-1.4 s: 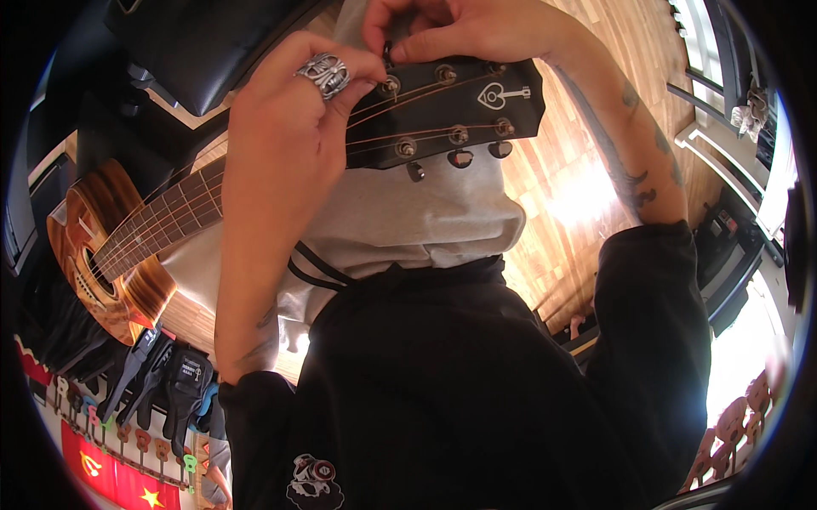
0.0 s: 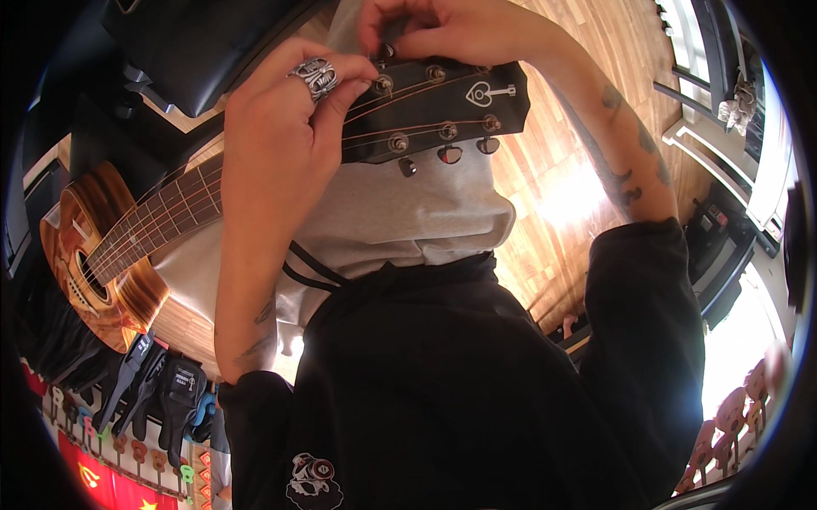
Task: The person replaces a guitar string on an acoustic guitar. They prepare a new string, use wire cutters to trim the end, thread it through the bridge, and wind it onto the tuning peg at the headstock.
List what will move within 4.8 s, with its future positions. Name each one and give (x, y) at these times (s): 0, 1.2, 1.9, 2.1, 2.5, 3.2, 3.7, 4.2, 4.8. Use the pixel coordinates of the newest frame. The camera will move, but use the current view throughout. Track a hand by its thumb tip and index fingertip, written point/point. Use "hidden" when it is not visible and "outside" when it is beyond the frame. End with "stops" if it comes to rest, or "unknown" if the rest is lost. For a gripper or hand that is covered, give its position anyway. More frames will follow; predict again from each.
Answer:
right hand: (401, 54)/(369, 56) (386, 50)/(370, 61) (397, 47)/(368, 61) (383, 53)/(379, 62) (395, 54)/(375, 62) (390, 53)/(385, 60) (390, 59)/(372, 64) (376, 63)/(379, 61) (381, 60)/(371, 62)

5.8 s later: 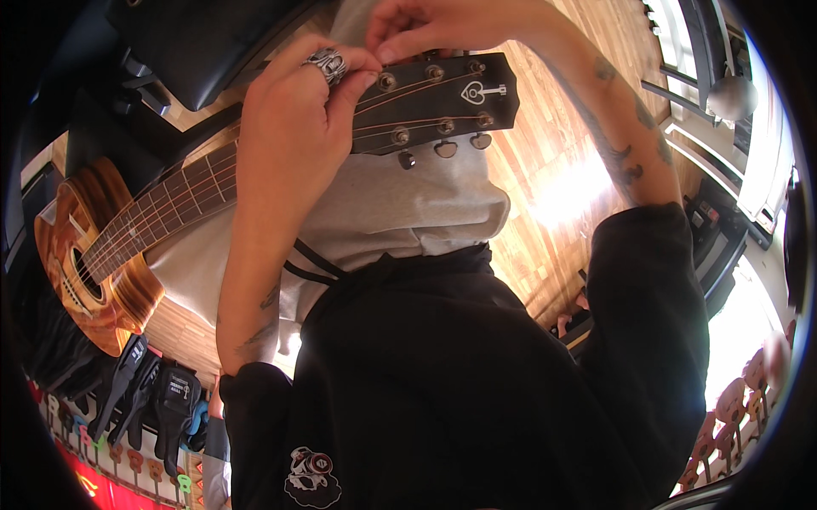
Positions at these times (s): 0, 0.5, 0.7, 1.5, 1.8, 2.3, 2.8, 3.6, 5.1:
acoustic guitar: (158, 214) (157, 214) (155, 213) (156, 215) (155, 215) (155, 216) (154, 216) (156, 210) (147, 228)
bronze guitar string: (371, 87) (365, 92) (356, 85) (353, 94) (355, 98) (356, 99) (358, 99) (369, 121) (355, 105)
left hand: (365, 71)/(367, 64) (353, 75)/(353, 67) (336, 82)/(329, 82) (330, 109)/(312, 118) (331, 117)/(314, 127) (327, 116)/(313, 124) (332, 120)/(317, 130) (359, 148)/(360, 142) (334, 121)/(293, 165)
right hand: (383, 56)/(377, 59) (393, 59)/(371, 63) (392, 61)/(372, 62) (392, 59)/(371, 62) (404, 62)/(370, 63) (403, 62)/(374, 63) (411, 57)/(377, 64) (448, 50)/(425, 34) (380, 62)/(372, 69)

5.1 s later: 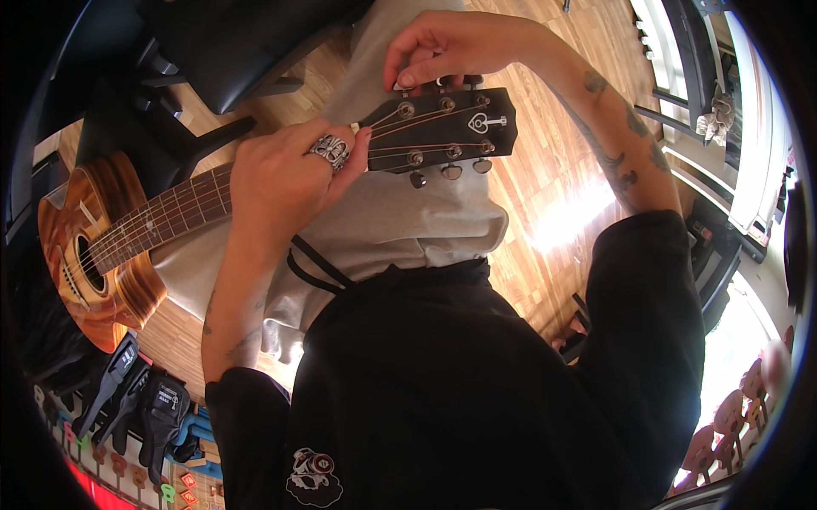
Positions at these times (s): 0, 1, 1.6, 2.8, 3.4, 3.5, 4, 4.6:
bronze guitar string: (379, 121) (375, 116) (396, 116) stops
left hand: (359, 134)/(320, 170) (381, 122)/(352, 125) (401, 115)/(398, 106) (388, 126)/(387, 126) (384, 132)/(388, 129) (384, 132)/(388, 129) (384, 134)/(383, 128) (377, 131)/(374, 127)
right hand: (401, 85)/(391, 91) (412, 87)/(395, 91) (415, 86)/(392, 87) (426, 90)/(392, 90) (408, 75)/(388, 87) (405, 76)/(388, 87) (408, 83)/(401, 88) (398, 91)/(392, 91)

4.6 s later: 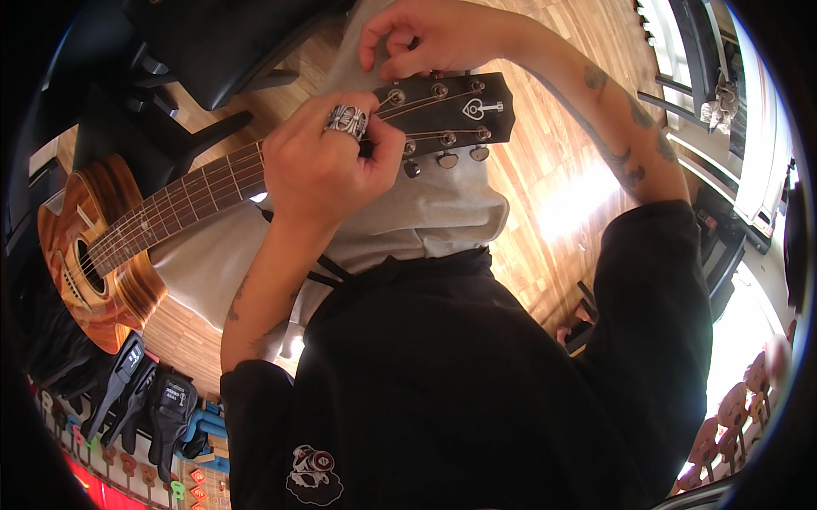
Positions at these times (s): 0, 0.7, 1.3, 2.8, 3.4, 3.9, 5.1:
left hand: (367, 119)/(363, 115) (392, 101)/(384, 102) (392, 131)/(385, 105) (388, 166)/(381, 113) (387, 164)/(378, 110) (390, 166)/(380, 111) (394, 166)/(380, 113)
right hand: (389, 78)/(383, 78) (405, 74)/(380, 77) (400, 75)/(398, 79) (390, 76)/(396, 74) (393, 72)/(376, 65) (396, 77)/(393, 78) (415, 80)/(382, 78)

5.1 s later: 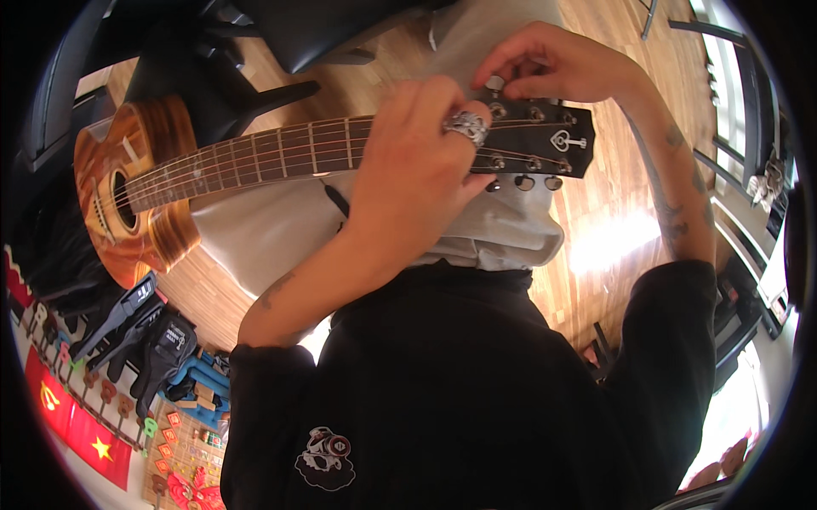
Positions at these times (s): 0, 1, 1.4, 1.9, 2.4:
right hand: (510, 97)/(479, 87) (492, 88)/(486, 82) (476, 83)/(477, 73) (479, 92)/(481, 87) (502, 91)/(474, 85)

